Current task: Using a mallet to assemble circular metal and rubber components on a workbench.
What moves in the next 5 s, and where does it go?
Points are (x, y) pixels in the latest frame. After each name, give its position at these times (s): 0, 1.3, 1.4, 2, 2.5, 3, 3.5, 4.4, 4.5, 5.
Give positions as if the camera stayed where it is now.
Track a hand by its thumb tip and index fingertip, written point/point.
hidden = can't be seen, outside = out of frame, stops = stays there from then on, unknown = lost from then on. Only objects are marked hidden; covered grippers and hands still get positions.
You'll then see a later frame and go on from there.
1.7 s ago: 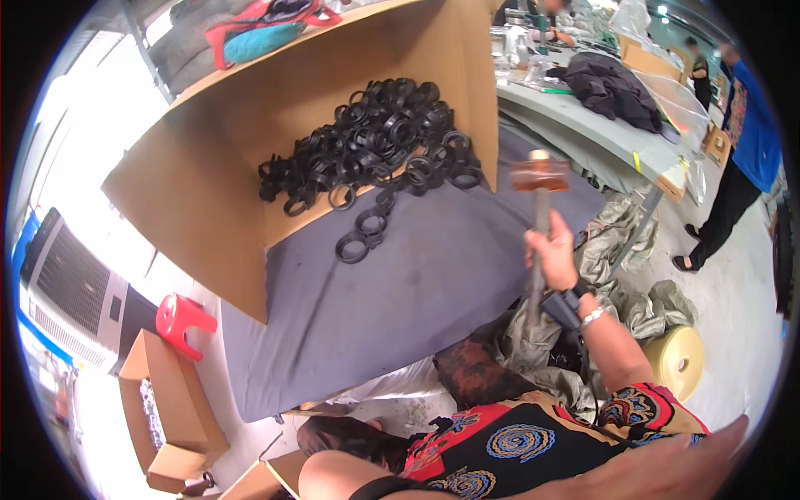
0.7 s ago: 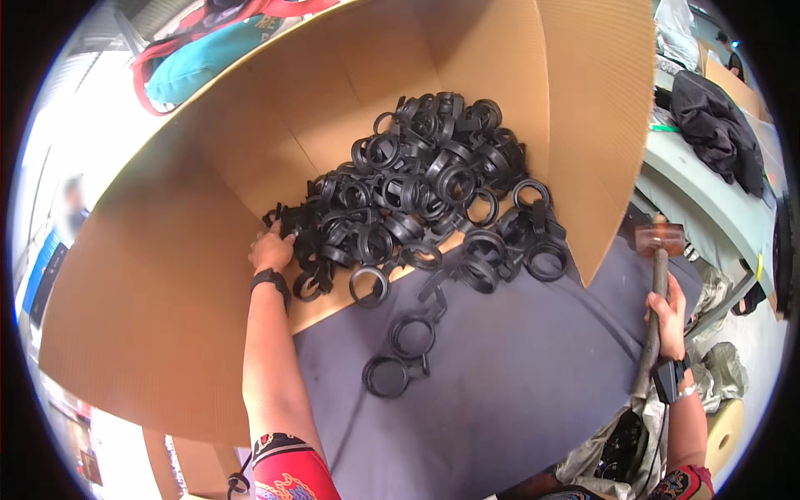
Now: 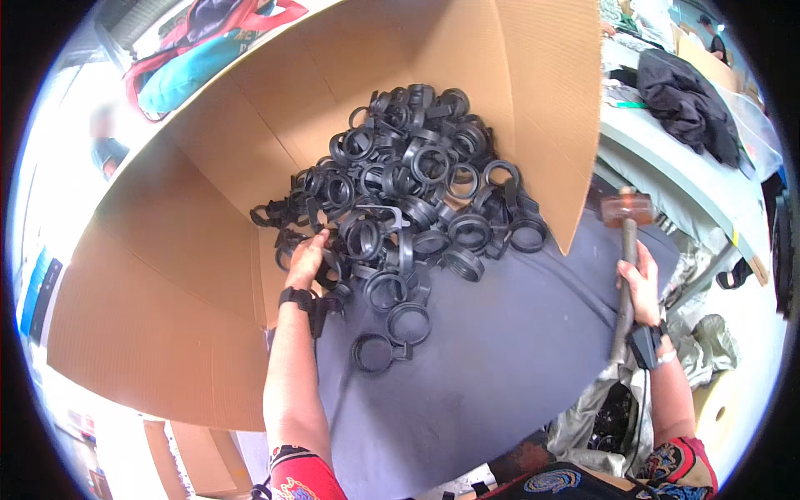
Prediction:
wooden-handled mallet: (628, 250) (598, 260) (598, 262) (606, 276) stops
pile of black rubber rings: (394, 194) (422, 211) stops
black rubber ring with tab: hidden (301, 319) (301, 319) (334, 287) (352, 303) stops
left hand: (323, 232)/(326, 244) (439, 302)/(427, 280) (431, 302)/(421, 282) (356, 293)/(342, 282) (369, 407)/(366, 381) (394, 456)/(395, 447) (399, 466)/(396, 459) (396, 463)/(392, 456) (398, 463)/(394, 456) (401, 458)/(397, 452)
right hand: (621, 266)/(628, 239) (585, 259)/(585, 237) (585, 261)/(588, 237) (593, 280)/(602, 252) (598, 273)/(602, 248) (597, 407)/(600, 395) (579, 415)/(580, 401) (574, 405)/(582, 391) (574, 413)/(578, 402) (573, 399)/(579, 381)

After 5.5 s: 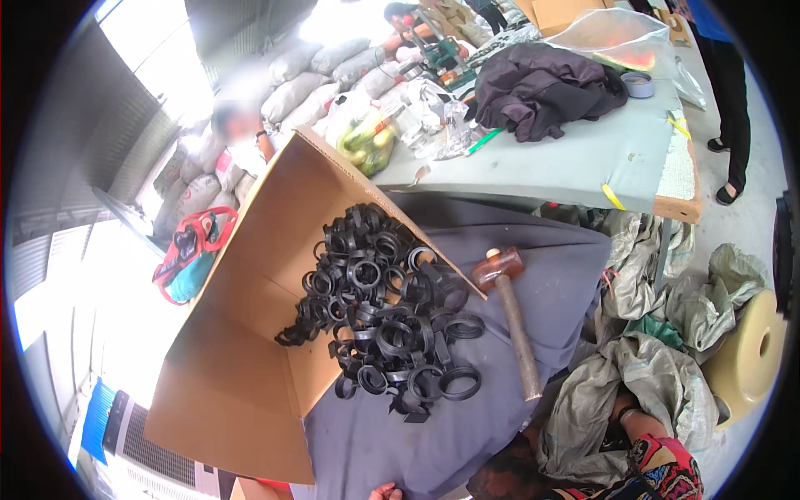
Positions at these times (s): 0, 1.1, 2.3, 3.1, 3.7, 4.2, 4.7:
bunch of shiny metal rings: hidden hidden (615, 403) (426, 325) (445, 320) stops
black rubber ring with tab: (408, 404) (408, 404) (408, 404) (408, 404) (408, 404) (400, 395) (399, 423)
left hand: (395, 491)/(393, 487) (403, 491)/(400, 486) (400, 478)/(398, 473) (407, 481)/(404, 478) (418, 455)/(400, 438) (432, 406)/(422, 385) (392, 442)/(391, 443)
right hand: (560, 379)/(565, 360) (618, 423)/(621, 416) (617, 410)/(608, 398) (440, 330)/(433, 317) (466, 308)/(453, 293) (474, 316)/(460, 300) (494, 328)/(466, 306)

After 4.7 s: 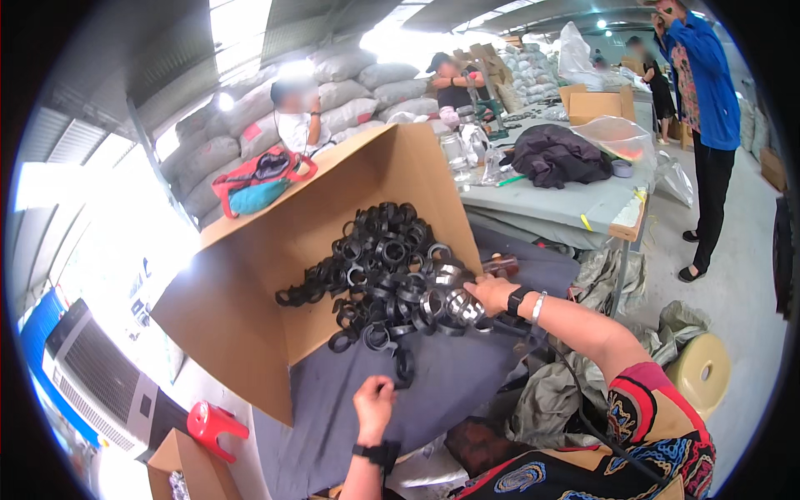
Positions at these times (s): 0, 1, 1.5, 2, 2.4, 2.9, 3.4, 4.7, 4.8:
bunch of shiny metal rings: (452, 297) (458, 299) (452, 297) (399, 315) (399, 315) (399, 315) (399, 315) (456, 303) (462, 304)
black rubber ring with tab: (402, 367) (367, 391) (362, 415) (352, 419) (363, 412) stops
left hand: (392, 385)/(391, 386) (371, 415)/(369, 412) (365, 432)/(361, 437) (372, 430)/(367, 442) stops
right hand: (488, 310)/(470, 289) (490, 304)/(481, 295) (464, 311)/(457, 300) (435, 343)/(408, 214) (480, 425)/(384, 237) (507, 200)/(423, 40) (492, 10)/outside (473, 313)/(469, 307) (489, 301)/(486, 295)

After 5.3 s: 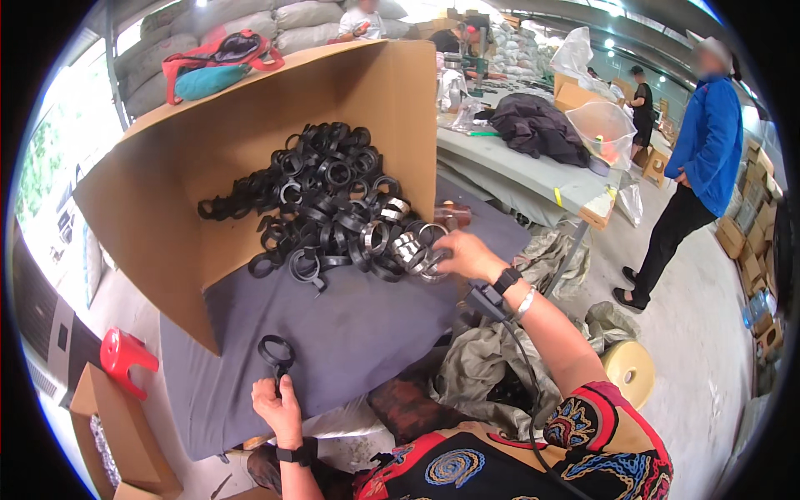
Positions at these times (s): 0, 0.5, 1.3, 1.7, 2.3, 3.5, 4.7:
black rubber ring with tab: (276, 351) (269, 358) (271, 352) (304, 389) (305, 391) (300, 405) (220, 361)
shiny metal ring: hidden hidden (396, 291) (377, 328) (344, 358) hidden (221, 363)
left hand: (286, 379)/(280, 390) (278, 382)/(274, 392) (277, 379)/(273, 393) (299, 416)/(308, 430) (303, 422)/(312, 431) (311, 423)/(319, 430) (211, 378)/(200, 380)
right hand: (443, 264)/(439, 249) (432, 256)/(432, 247) (404, 274)/(404, 277) (375, 319)/(392, 303) (368, 366)/(330, 346) (289, 413)/(264, 386) (326, 273)/(322, 270)

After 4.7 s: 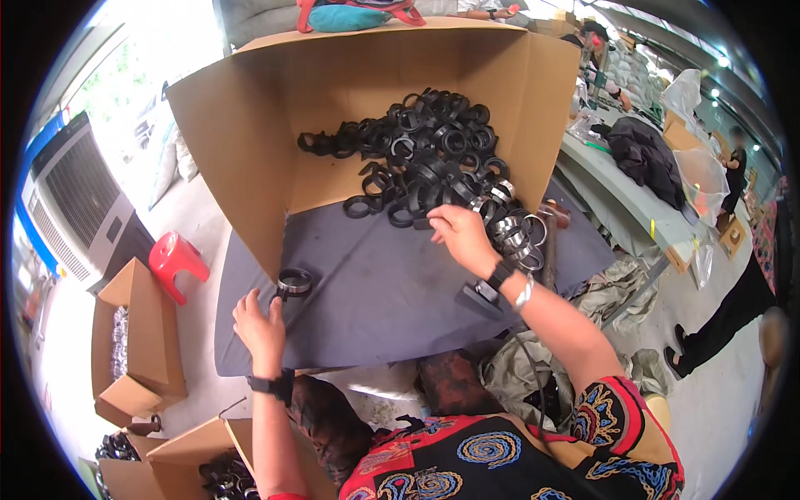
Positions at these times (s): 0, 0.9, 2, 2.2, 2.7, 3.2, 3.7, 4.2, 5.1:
black rubber ring with tab: (405, 215) (357, 320) (373, 282) (359, 293) (317, 311) (315, 325) (335, 336) (339, 337) (337, 344)
shiny metal ring: hidden hidden (400, 320) (381, 336) (357, 342) (369, 324) (386, 308) (384, 306) (333, 341)
shiny metal ring: hidden hidden (404, 311) (387, 327) (448, 274) stops
left hand: (274, 298)/(261, 297) (352, 343)/(354, 355) (377, 319)/(371, 324) (368, 331)/(358, 335) (333, 351)/(326, 350) (321, 359)/(318, 359) (320, 362)/(328, 374) (331, 363)/(337, 377) (339, 370)/(347, 381)
right hand: (429, 227)/(425, 223) (516, 268)/(525, 261) (424, 332)/(425, 321) (394, 347)/(399, 340) (429, 297)/(438, 286) (386, 330)/(383, 334) (410, 313)/(401, 306) (385, 326)/(382, 291) (353, 359)/(324, 339)

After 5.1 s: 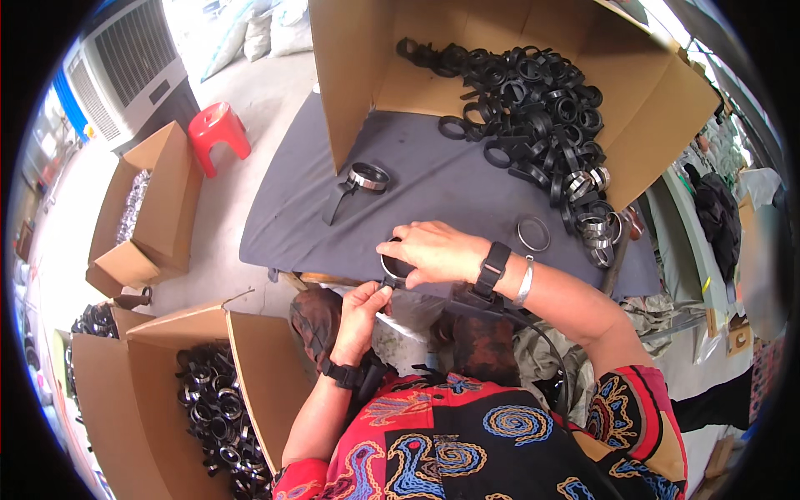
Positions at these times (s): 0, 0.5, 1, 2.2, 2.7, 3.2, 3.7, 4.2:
black rubber ring with tab: (398, 262) (387, 274) (393, 195) (347, 163) stops
black rubber ring with tab: (452, 127) (452, 127) (451, 129) (415, 258) stops
shiny metal ring: (399, 257) (395, 225) (393, 197) (346, 159) stops
shiny metal ring: (532, 234) (532, 234) hidden (531, 233) (502, 235) (492, 253) (485, 251) (421, 260)
left hand: (387, 291)/(391, 305) (382, 289)/(386, 299) (378, 219)/(359, 225) (401, 288)/(401, 303) (393, 293)/(394, 306) (397, 294)/(396, 309) (399, 290)/(399, 307) (402, 292)/(404, 306)
right hand: (409, 284)/(384, 251) (360, 272)/(364, 237) (446, 144)/(445, 141) (508, 247)/(532, 221) (506, 259)/(510, 213) (487, 283)/(507, 224) (483, 272)/(491, 229) (426, 283)/(410, 240)

